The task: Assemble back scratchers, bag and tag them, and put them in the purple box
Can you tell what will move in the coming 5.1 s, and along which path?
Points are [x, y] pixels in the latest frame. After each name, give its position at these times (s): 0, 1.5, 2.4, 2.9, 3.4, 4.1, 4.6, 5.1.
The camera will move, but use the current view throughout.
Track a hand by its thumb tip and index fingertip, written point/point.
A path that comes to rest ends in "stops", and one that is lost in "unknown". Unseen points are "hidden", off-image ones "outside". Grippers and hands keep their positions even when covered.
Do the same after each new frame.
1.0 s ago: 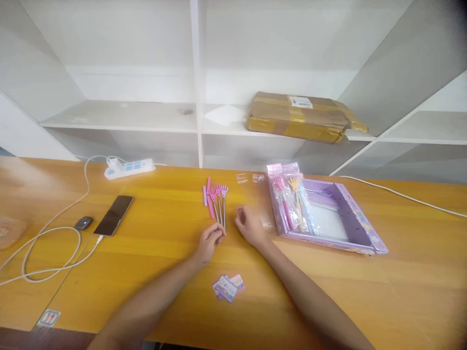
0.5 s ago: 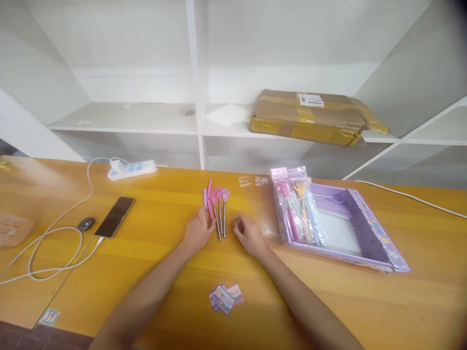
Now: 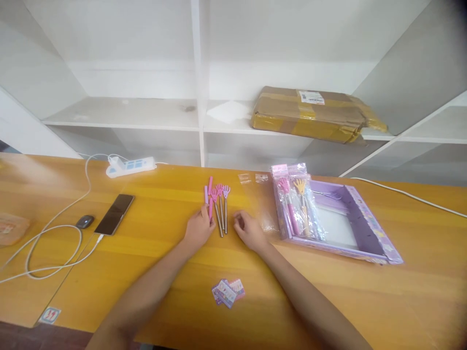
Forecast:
pink back scratcher with telescopic metal shaft: [217, 212] [268, 198] [266, 199] [264, 203] [264, 204] [264, 204] [259, 208] [249, 214]
pink handle sleeve: [211, 208] [214, 224] [212, 218] [211, 223] [211, 222] [201, 223] [198, 224] [203, 226]
left hand: [210, 219]/[208, 206] [210, 229]/[210, 236] [214, 221]/[222, 218] [211, 226]/[224, 213] [212, 225]/[222, 210] [208, 222]/[217, 216] [202, 226]/[212, 217] [208, 228]/[216, 221]
right hand: [237, 221]/[235, 219] [277, 184]/[265, 196] [276, 187]/[262, 199] [270, 191]/[256, 204] [273, 192]/[257, 203] [288, 183]/[282, 178] [281, 186]/[270, 192] [265, 194]/[253, 200]

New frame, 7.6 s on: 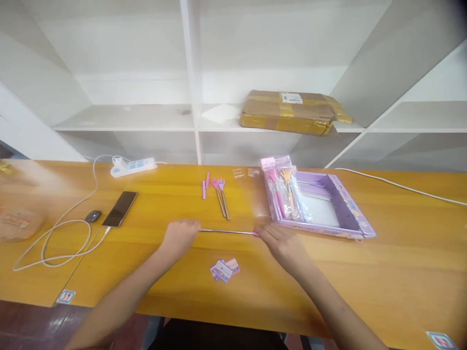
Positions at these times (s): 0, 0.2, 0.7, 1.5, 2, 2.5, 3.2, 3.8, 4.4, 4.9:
pink back scratcher with telescopic metal shaft: [235, 232] [244, 231] [252, 238] [259, 227] [225, 225] [224, 229] [225, 226] [260, 233] [264, 234] [244, 223]
left hand: [189, 228]/[192, 232] [154, 219]/[155, 227] [158, 227]/[159, 234] [167, 226]/[166, 233] [205, 228]/[208, 230] [206, 230]/[208, 232] [205, 227]/[205, 232] [159, 224]/[158, 233] [165, 231]/[164, 238] [193, 232]/[194, 237]
right hand: [263, 236]/[255, 233] [329, 236]/[314, 233] [341, 251]/[334, 243] [340, 229]/[334, 224] [244, 231]/[236, 224] [231, 230]/[230, 228] [230, 226]/[227, 230] [342, 237]/[342, 246] [348, 238]/[345, 244] [284, 221]/[278, 219]

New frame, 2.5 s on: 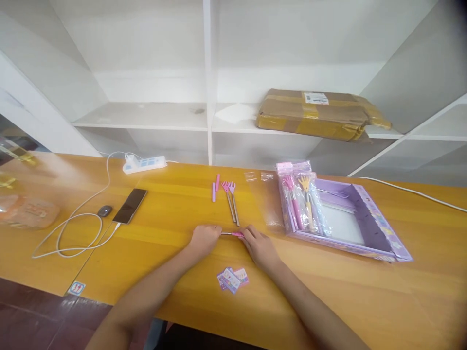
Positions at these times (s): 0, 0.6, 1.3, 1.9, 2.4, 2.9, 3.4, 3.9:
pink back scratcher with telescopic metal shaft: [233, 234] [234, 231] [273, 243] [277, 245] [256, 230] [231, 244] [231, 244] [243, 231]
left hand: [214, 233]/[216, 235] [213, 231]/[213, 235] [167, 224]/[165, 232] [173, 232]/[171, 238] [201, 235]/[202, 240] [205, 243]/[208, 247] [214, 245]/[212, 250] [191, 227]/[191, 232]
right hand: [241, 236]/[239, 234] [240, 232]/[236, 236] [371, 257]/[368, 267] [377, 258]/[372, 264] [300, 232]/[293, 229] [240, 246]/[240, 249] [244, 247]/[235, 243] [295, 241]/[279, 233]

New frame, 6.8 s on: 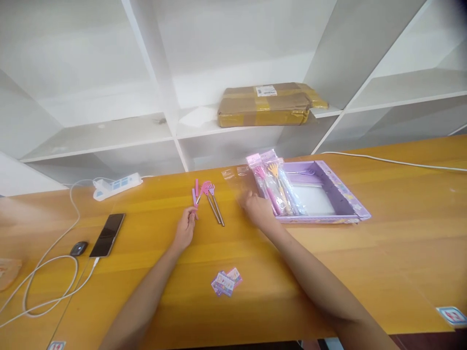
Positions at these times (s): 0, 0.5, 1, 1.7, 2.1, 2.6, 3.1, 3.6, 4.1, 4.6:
pink back scratcher with telescopic metal shaft: hidden hidden [215, 205] [251, 177] [223, 220] [227, 220] [226, 215] [228, 213] [223, 208] [195, 192]
pink handle sleeve: hidden hidden [207, 222] [239, 206] [248, 246] hidden hidden hidden hidden [230, 208]
clear plastic bag: [236, 192] [238, 190] [209, 209] [167, 185] [155, 180] [165, 184] [177, 191] [176, 188] [189, 190] [181, 186]
right hand: [252, 204]/[251, 199] [248, 201]/[249, 200] [215, 216]/[219, 217] [242, 188]/[237, 195] [230, 231]/[228, 237] [239, 230]/[231, 231] [238, 223]/[227, 218] [242, 220]/[227, 216] [232, 213]/[231, 182] [245, 222]/[240, 213]

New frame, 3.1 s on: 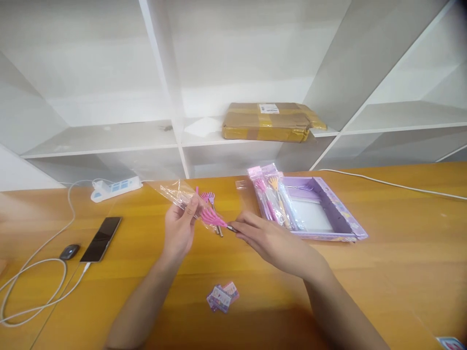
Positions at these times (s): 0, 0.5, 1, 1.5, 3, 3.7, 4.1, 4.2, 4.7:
pink back scratcher with telescopic metal shaft: [228, 227] [230, 225] [226, 219] [200, 201] [217, 221] [217, 223] [220, 224] stops
pink handle sleeve: hidden hidden hidden [233, 220] [227, 245] [225, 248] [228, 245] stops
clear plastic bag: [182, 199] [182, 196] [194, 199] [186, 194] [219, 228] [219, 231] [221, 227] [221, 227] [221, 224]
left hand: [198, 199]/[197, 204] [199, 200]/[199, 207] [210, 207]/[208, 208] [194, 195]/[195, 199] [239, 257]/[239, 256] [233, 257]/[235, 250] [232, 260]/[234, 252] [235, 261]/[235, 253] [236, 260]/[240, 255]
right hand: [240, 235]/[229, 229] [245, 233]/[230, 227] [235, 224]/[236, 193] [249, 235]/[243, 225] [241, 266]/[237, 252] [243, 276]/[238, 277] [236, 261]/[236, 261] [236, 259]/[236, 260] [237, 256]/[239, 250]

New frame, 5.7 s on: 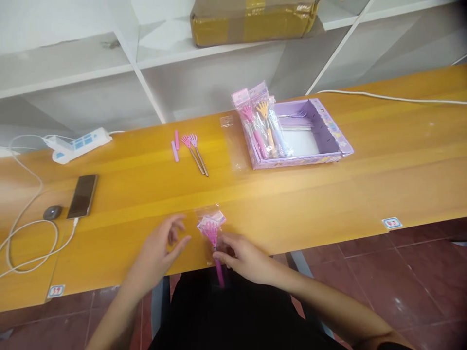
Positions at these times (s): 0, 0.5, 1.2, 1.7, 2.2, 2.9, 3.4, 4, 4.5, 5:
pink back scratcher with telescopic metal shaft: [214, 244] [210, 240] [200, 229] [200, 227] [203, 229] [206, 226] [205, 223] [204, 223] [203, 218] [204, 216]
pink handle sleeve: [220, 271] [217, 267] [207, 259] [204, 257] [209, 260] [210, 258] [209, 254] [209, 253] [208, 246] [209, 247]
clear plastic bag: [215, 249] [211, 246] [201, 236] [202, 239] [206, 242] [208, 240] [207, 237] [207, 236] [205, 231] [206, 231]
purple paper tag: hidden hidden [221, 196] [198, 182] [205, 178] [202, 181] [201, 183] [199, 189] [197, 190] [200, 187]
left hand: [190, 241]/[188, 224] [199, 205]/[203, 206] [186, 192]/[184, 192] [181, 193]/[189, 187] [196, 203]/[196, 190] [196, 184]/[199, 185] [193, 185]/[197, 184] [193, 186]/[196, 185] [190, 183]/[194, 182] [197, 192]/[195, 176]
right hand: [212, 255]/[220, 258] [219, 229]/[216, 235] [222, 201]/[220, 199] [204, 180]/[200, 181] [211, 176]/[209, 177] [208, 181]/[207, 180] [207, 181]/[207, 181] [205, 187]/[201, 187] [206, 192]/[199, 189] [208, 182]/[201, 183]

